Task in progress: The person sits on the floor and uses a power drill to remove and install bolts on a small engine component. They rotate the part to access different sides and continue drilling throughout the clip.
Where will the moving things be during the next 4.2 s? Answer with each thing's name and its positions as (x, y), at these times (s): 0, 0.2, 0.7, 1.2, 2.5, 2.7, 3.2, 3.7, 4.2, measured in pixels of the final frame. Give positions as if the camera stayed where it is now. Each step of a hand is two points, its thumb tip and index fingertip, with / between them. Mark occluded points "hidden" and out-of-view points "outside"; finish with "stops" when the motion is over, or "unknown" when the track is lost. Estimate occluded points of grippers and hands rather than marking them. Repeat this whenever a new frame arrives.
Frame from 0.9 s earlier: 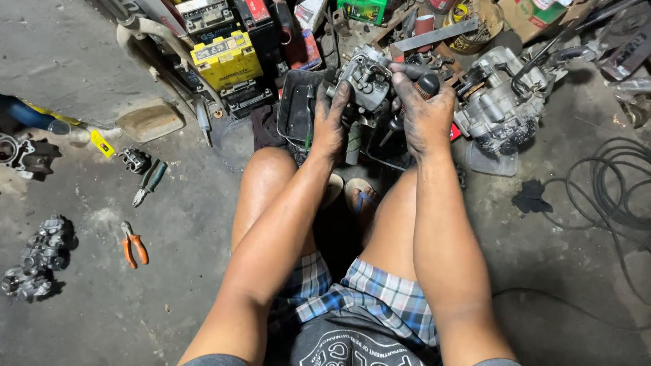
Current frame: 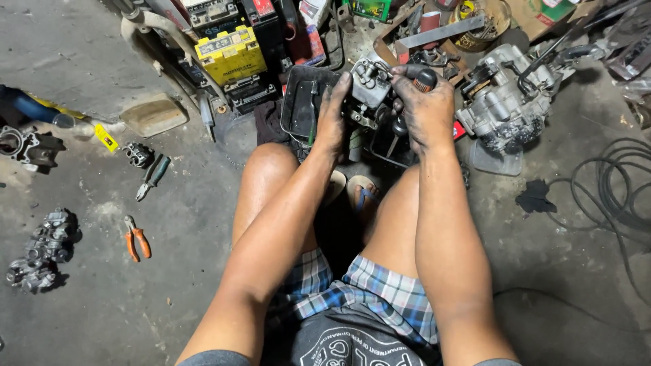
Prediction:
silver metal carburetor: (366, 87) (368, 89) (370, 89) (358, 77) (352, 74) (350, 68) (338, 63) (325, 59) (305, 63)
orange and black screwdriver: (411, 106) (410, 105) (414, 106) (465, 62) (419, 45) (424, 49) (421, 78) (388, 101) (400, 117)
left hand: (345, 80)/(339, 80) (349, 81)/(325, 89) (347, 85)/(348, 73) (349, 79)/(318, 86) (353, 79)/(310, 77) (353, 84)/(310, 72) (334, 85)/(309, 63) (320, 83)/(306, 63) (318, 90)/(254, 48)
right hand: (392, 78)/(398, 72) (392, 78)/(400, 74) (396, 75)/(400, 72) (462, 48)/(482, 27) (392, 53)/(430, 18) (403, 46)/(430, 24) (406, 83)/(443, 65) (388, 124)/(411, 96) (391, 140)/(432, 119)

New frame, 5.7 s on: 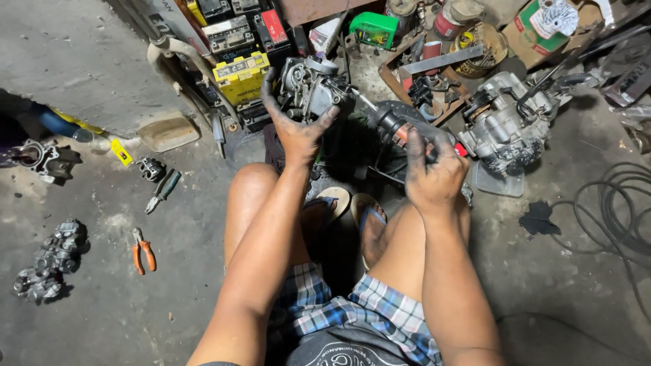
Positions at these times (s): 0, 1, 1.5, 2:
orange and black screwdriver: (399, 128) (402, 143) (396, 140) (400, 137)
left hand: (334, 107)/(268, 75) (333, 117)/(265, 75) (327, 114)/(257, 72) (324, 115)/(249, 72)
right hand: (412, 137)/(413, 132) (404, 155)/(422, 144) (413, 151)/(418, 153) (410, 156)/(429, 134)

